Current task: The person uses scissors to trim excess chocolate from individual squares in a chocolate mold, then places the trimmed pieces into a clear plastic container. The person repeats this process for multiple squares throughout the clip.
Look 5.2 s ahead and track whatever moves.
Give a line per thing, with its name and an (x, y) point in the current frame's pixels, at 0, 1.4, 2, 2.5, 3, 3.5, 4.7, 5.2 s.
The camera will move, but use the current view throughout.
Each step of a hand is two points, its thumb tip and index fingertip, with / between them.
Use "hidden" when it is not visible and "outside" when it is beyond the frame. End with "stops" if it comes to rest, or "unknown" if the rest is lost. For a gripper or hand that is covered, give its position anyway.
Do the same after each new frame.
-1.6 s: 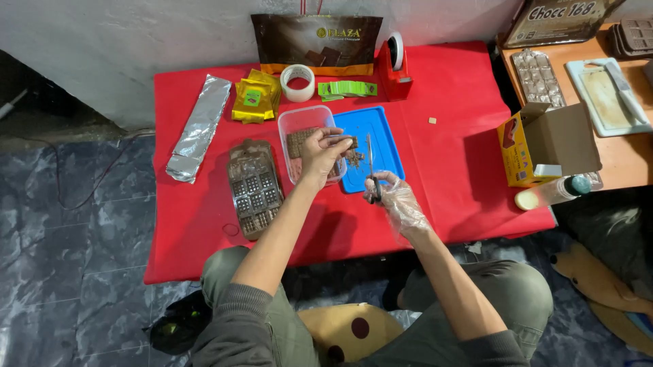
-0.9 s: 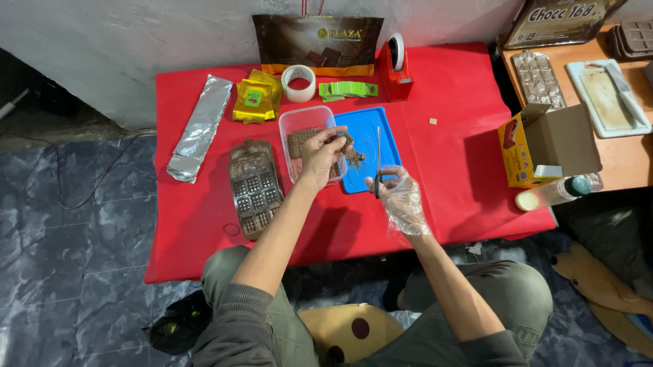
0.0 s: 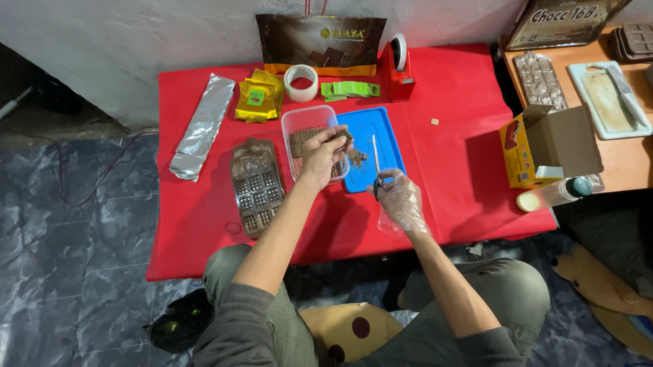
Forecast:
black-handled scissors: (379, 175) (366, 174) (365, 176) (321, 193) stops
small chocolate square: (343, 138) (318, 143) (305, 163) (304, 173) (311, 174) (321, 150) hidden hidden
left hand: (346, 139)/(345, 126) (333, 141)/(326, 133) (324, 157)/(316, 150) (319, 171)/(311, 162) (325, 178)/(317, 167) (273, 148)/(269, 143) (257, 146)/(255, 140) (254, 145)/(253, 140)
right hand: (368, 190)/(378, 178) (382, 185)/(382, 176) (381, 186)/(384, 177) (351, 167)/(357, 161) (324, 177)/(330, 172) (335, 148)/(337, 139) (332, 140)/(332, 142) (329, 143)/(333, 140)

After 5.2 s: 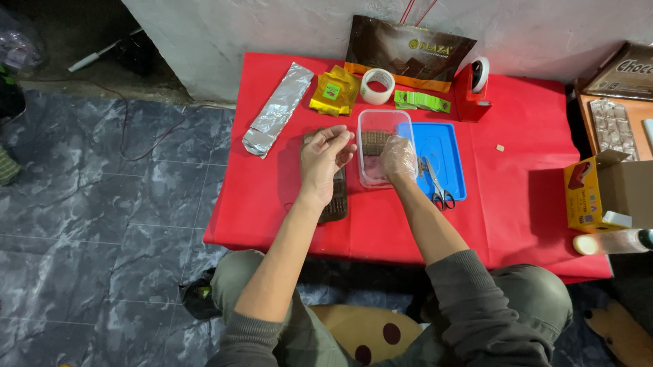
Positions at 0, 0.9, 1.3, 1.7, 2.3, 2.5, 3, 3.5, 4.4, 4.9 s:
left hand: (349, 133)/(345, 129) (343, 130)/(340, 126) (341, 129)/(337, 125) (334, 128)/(330, 124) (310, 144)/(304, 139) (315, 159)/(296, 153) (312, 165)/(295, 159) (314, 164)/(306, 151) (317, 164)/(312, 150) (316, 167)/(314, 148)
right hand: (388, 149)/(391, 147) (386, 140)/(389, 141) (393, 143)/(393, 145) (400, 139)/(398, 138) (399, 153)/(398, 145) (395, 156)/(393, 146) (386, 159)/(384, 150) (337, 169)/(332, 153) (319, 165)/(316, 143) (318, 164)/(317, 139)

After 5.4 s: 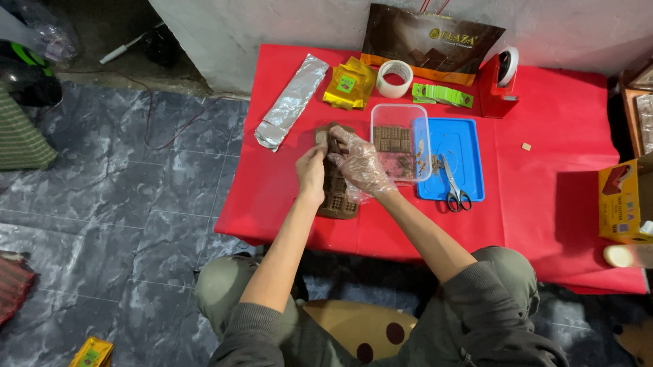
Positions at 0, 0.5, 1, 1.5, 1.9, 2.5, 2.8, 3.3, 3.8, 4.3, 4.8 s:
small chocolate square: hidden hidden hidden hidden hidden (341, 136) (358, 129) (427, 140) (445, 149) (443, 147) (435, 150)
brown chocolate mold: (336, 172) (336, 171) (337, 172) (337, 172) (337, 172) (337, 173) (342, 172) (349, 177) stops
left hand: (326, 148)/(330, 142) (323, 147)/(330, 146) (322, 149)/(331, 148) (322, 148)/(332, 149) (324, 144)/(331, 146) (322, 146)/(327, 146) (323, 147)/(324, 145) (344, 139)/(329, 131) (437, 143)/(443, 136) (450, 151)/(444, 138) (444, 150)/(437, 140)
right hand: (329, 157)/(329, 129) (332, 153)/(334, 127) (330, 151)/(333, 127) (332, 145)/(331, 128) (337, 142)/(331, 128) (338, 138)/(336, 126) (351, 127)/(357, 117) (428, 143)/(434, 129) (452, 155)/(457, 138) (456, 152)/(460, 136) (449, 200)/(458, 192)

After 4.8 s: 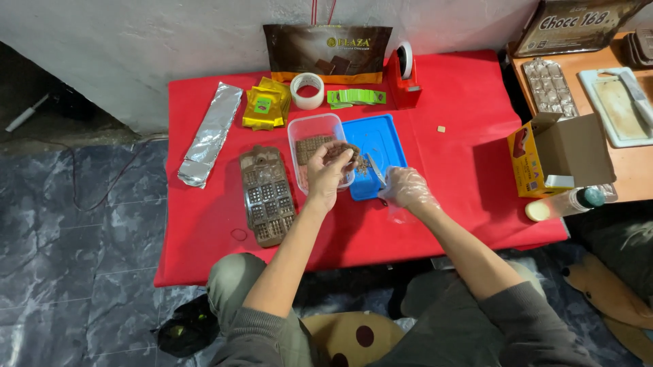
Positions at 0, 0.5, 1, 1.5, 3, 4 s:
right hand: (381, 193)/(389, 183) (390, 190)/(390, 184) (390, 190)/(383, 180) (375, 198)/(378, 189) (370, 200)/(375, 192) (369, 201)/(374, 193)

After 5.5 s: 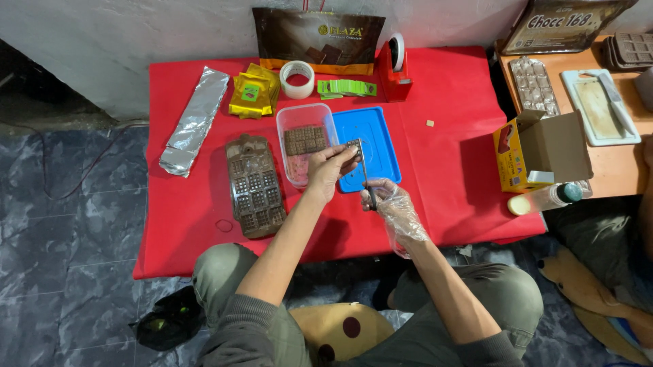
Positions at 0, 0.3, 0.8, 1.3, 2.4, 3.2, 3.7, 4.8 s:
left hand: (358, 147)/(352, 148) (359, 146)/(353, 147) (357, 147)/(352, 147) (354, 145)/(348, 141) (354, 141)/(346, 135) (356, 143)/(347, 136) (355, 143)/(347, 138) (360, 146)/(352, 142)

